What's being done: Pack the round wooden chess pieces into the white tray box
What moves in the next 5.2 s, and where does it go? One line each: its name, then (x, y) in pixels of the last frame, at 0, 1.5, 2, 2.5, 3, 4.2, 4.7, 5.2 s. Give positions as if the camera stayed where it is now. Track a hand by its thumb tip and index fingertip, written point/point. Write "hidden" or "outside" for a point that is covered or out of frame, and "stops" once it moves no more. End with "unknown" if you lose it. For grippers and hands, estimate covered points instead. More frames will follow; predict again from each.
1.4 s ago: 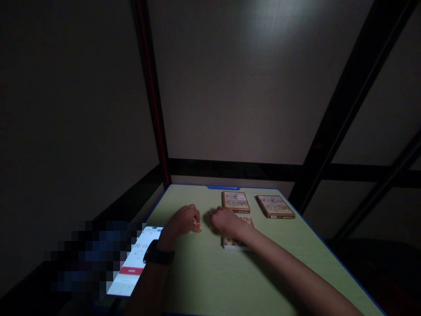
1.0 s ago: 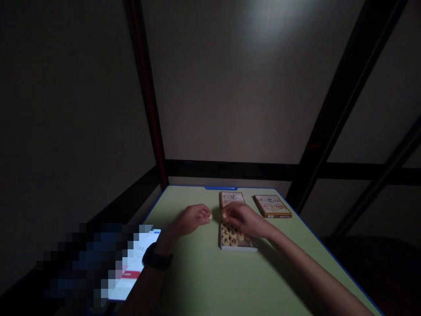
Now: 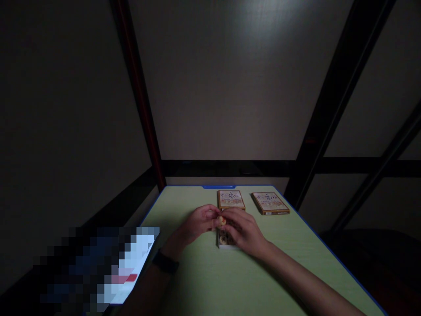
left hand: (222, 223)/(219, 216) (228, 224)/(228, 226) (234, 245)/(247, 244) (235, 245)/(243, 250) (236, 244)/(245, 250) (240, 249)/(249, 246) (228, 232)/(235, 232) (184, 230)/(185, 228)
right hand: (222, 226)/(217, 217) (249, 243)/(243, 243) (255, 241)/(249, 246) (254, 241)/(247, 238) (252, 246)/(248, 242) (252, 251)/(245, 245) (254, 241)/(246, 240) (248, 237)/(241, 248)

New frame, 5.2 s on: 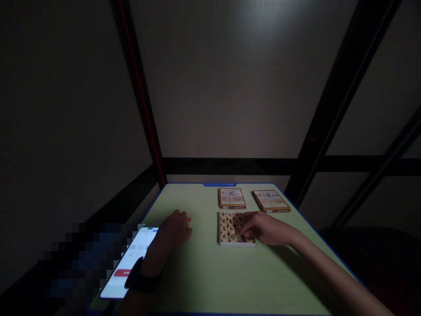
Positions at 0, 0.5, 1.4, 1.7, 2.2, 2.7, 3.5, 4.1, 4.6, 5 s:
round wooden chess piece: (189, 223) (195, 219) (241, 234) hidden hidden hidden hidden hidden hidden hidden
round wooden chess piece: (189, 220) (189, 220) (189, 220) (189, 220) (189, 220) (189, 220) (193, 218) (235, 226) (240, 235) (240, 235)
left hand: (185, 227)/(186, 225) (195, 221)/(198, 224) (238, 230)/(236, 221) (232, 227)/(230, 230) (235, 238)/(249, 238) (231, 232)/(239, 236) (189, 223)/(194, 220) (236, 231)/(237, 224) (239, 241)/(240, 225) (217, 208)/(218, 208)
right hand: (249, 234)/(242, 245) (242, 227)/(238, 232) (242, 243)/(237, 236) (243, 246)/(238, 241) (247, 226)/(244, 228) (245, 235)/(239, 238) (247, 229)/(239, 233) (239, 230)/(233, 224) (237, 245)/(234, 240) (238, 248)/(237, 239)

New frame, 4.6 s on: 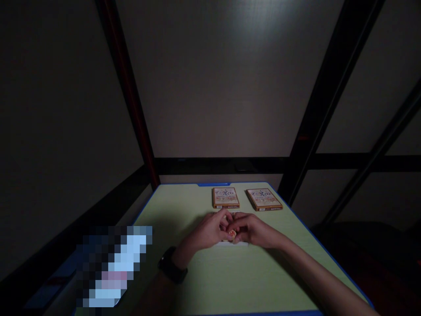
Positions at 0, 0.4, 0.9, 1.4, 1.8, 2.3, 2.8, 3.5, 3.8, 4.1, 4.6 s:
printed chess box lid: (225, 197) (225, 197) (225, 197) (223, 197) (223, 197) (226, 205) (229, 216) (229, 228) (228, 228) (227, 228) (227, 224)
left hand: (232, 240)/(233, 224) (211, 207)/(212, 208) (211, 205)/(214, 204) (213, 199)/(218, 200) (216, 199)/(219, 198) (212, 206)/(217, 202) (217, 222)/(226, 217) (214, 230)/(221, 221) (216, 239)/(218, 226) stops
right hand: (229, 244)/(227, 240) (231, 248)/(230, 239) (239, 204)/(236, 202) (232, 202)/(230, 196) (236, 202)/(232, 198) (245, 214)/(236, 206) (252, 233)/(238, 224) (247, 222)/(244, 221) (239, 225)/(245, 233) (238, 225)/(242, 229) (234, 225)/(237, 213)

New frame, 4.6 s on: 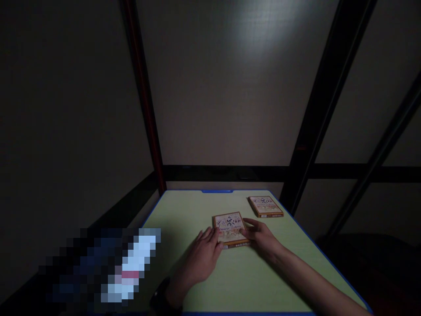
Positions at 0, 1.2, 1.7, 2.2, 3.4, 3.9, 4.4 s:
printed chess box lid: (231, 228) hidden (258, 204) (235, 217) (238, 218) (237, 218) (235, 216)
printed chess box lid: (265, 206) (265, 206) (260, 215) (238, 234) stops
left hand: (222, 245)/(222, 231) (225, 257)/(227, 241) (227, 255)/(227, 239) (229, 215)/(224, 206) (237, 239)/(229, 207) (232, 225)/(228, 207) (231, 221)/(227, 207)

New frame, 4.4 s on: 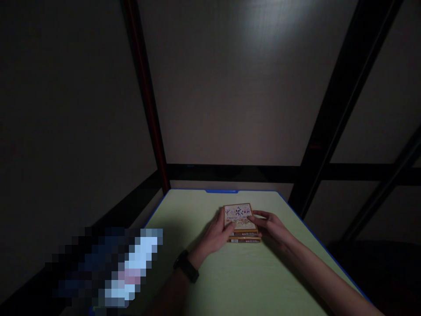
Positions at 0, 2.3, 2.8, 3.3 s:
printed chess box lid: (240, 219) (264, 215) stops
printed chess box lid: (243, 237) (221, 218) (238, 205) (229, 212)
white tray box: hidden hidden (220, 223) (200, 213)
bunch of wooden chess pieces: hidden hidden (221, 221) (201, 211)
right hand: (246, 218)/(249, 214) (224, 241)/(216, 203) (236, 215)/(231, 192) (236, 233)/(223, 203)

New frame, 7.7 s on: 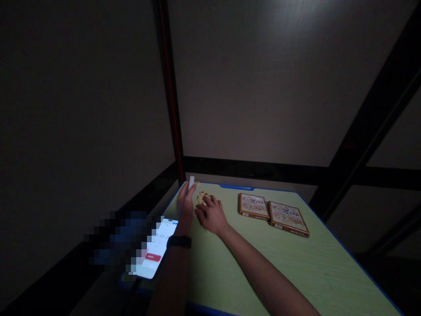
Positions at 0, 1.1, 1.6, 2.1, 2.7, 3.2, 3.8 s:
printed chess box lid: (288, 219) (288, 219) (288, 219) (288, 219) (288, 212) (293, 206) (293, 206)
white tray box: (191, 186) (230, 207) (245, 252) (245, 248) (257, 234) (259, 221) (258, 224)
left hand: (193, 186)/(191, 181) (200, 177)/(203, 174) (205, 185)/(204, 189) unknown
right hand: (197, 211)/(196, 207) (242, 207)/(241, 198) (261, 251)/(256, 251) (256, 245)/(259, 251) (281, 221)/(276, 209) (274, 220)/(267, 210) (272, 225)/(268, 227)

